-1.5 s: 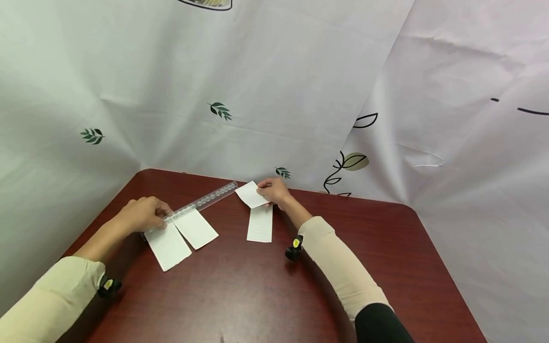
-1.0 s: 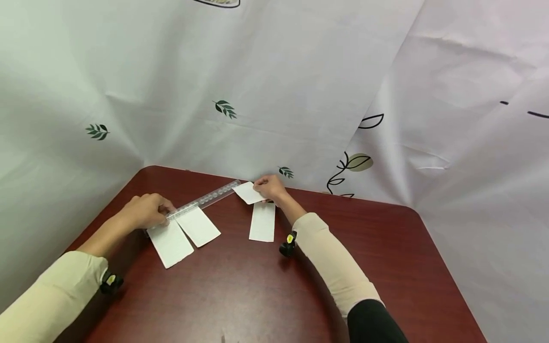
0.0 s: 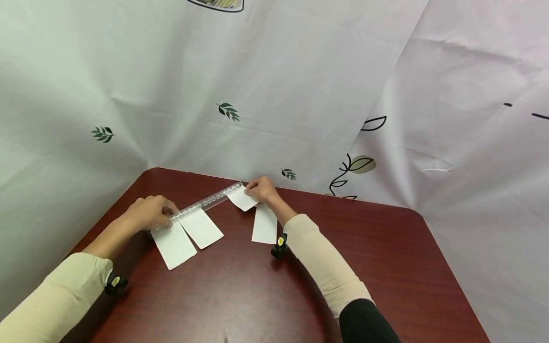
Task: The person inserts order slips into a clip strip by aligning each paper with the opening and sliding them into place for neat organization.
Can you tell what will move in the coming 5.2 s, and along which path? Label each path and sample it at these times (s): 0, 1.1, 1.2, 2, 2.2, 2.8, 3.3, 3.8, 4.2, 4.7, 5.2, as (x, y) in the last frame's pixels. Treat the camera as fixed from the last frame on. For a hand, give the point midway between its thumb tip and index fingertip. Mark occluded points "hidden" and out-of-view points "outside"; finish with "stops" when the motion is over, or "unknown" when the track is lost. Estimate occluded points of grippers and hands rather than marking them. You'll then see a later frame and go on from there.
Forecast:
white paper order slip: (242, 197) (229, 206) (227, 208) (221, 212) (222, 214) stops
right hand: (240, 192) (225, 199) (222, 200) (217, 205) (219, 205) (230, 205) (258, 211) (266, 215) (266, 215) (263, 213) (268, 219)

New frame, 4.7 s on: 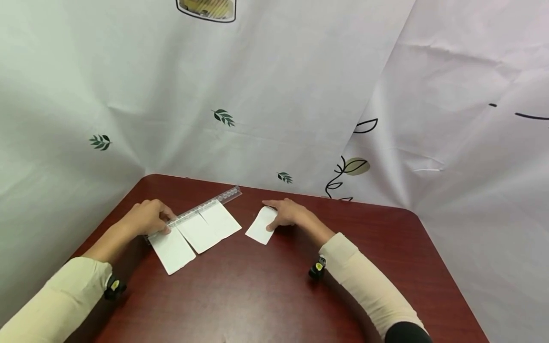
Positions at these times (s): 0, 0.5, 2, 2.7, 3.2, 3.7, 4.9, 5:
white paper order slip: (262, 225) (263, 223) (267, 202) (256, 197) (254, 200) (249, 200) (240, 203) (239, 204)
right hand: (260, 216) (265, 222) (266, 199) (255, 195) (253, 200) (248, 199) (236, 199) (236, 199)

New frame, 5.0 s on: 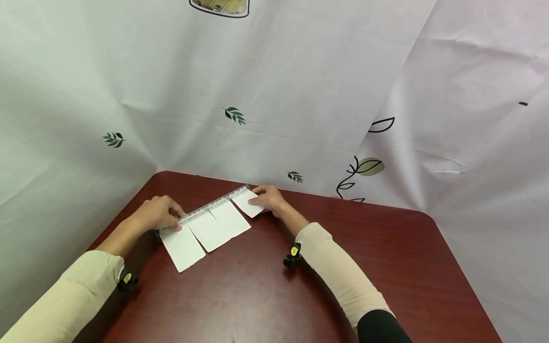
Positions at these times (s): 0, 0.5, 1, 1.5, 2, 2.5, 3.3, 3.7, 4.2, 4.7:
clear plastic clip strip: (208, 207) (207, 207) (208, 206) (208, 206) (207, 209) (210, 208) (237, 204) (260, 202) (288, 201) (294, 204)
white paper order slip: (182, 248) (182, 248) (182, 248) (183, 247) (180, 249) (178, 247) (199, 231) (222, 225) (249, 219) (255, 219)
white paper order slip: (208, 231) (208, 231) (208, 231) (208, 229) (206, 233) (205, 233) (225, 228) (247, 223) (273, 220) (279, 222)
white paper order slip: (230, 219) (230, 219) (230, 219) (229, 220) (228, 222) (230, 223) (251, 225) (271, 224) (296, 223) (302, 226)
white paper order slip: (249, 203) (248, 207) (250, 209) (250, 210) (250, 214) (251, 218) (273, 223) (293, 224) (317, 226) (323, 229)
left hand: (175, 224) (174, 225) (175, 224) (172, 222) (168, 226) (169, 223) (197, 206) (222, 201) (251, 198) (257, 198)
right hand: (245, 198) (243, 200) (246, 193) (238, 187) (240, 193) (243, 195) (273, 200) (294, 203) (319, 207) (326, 210)

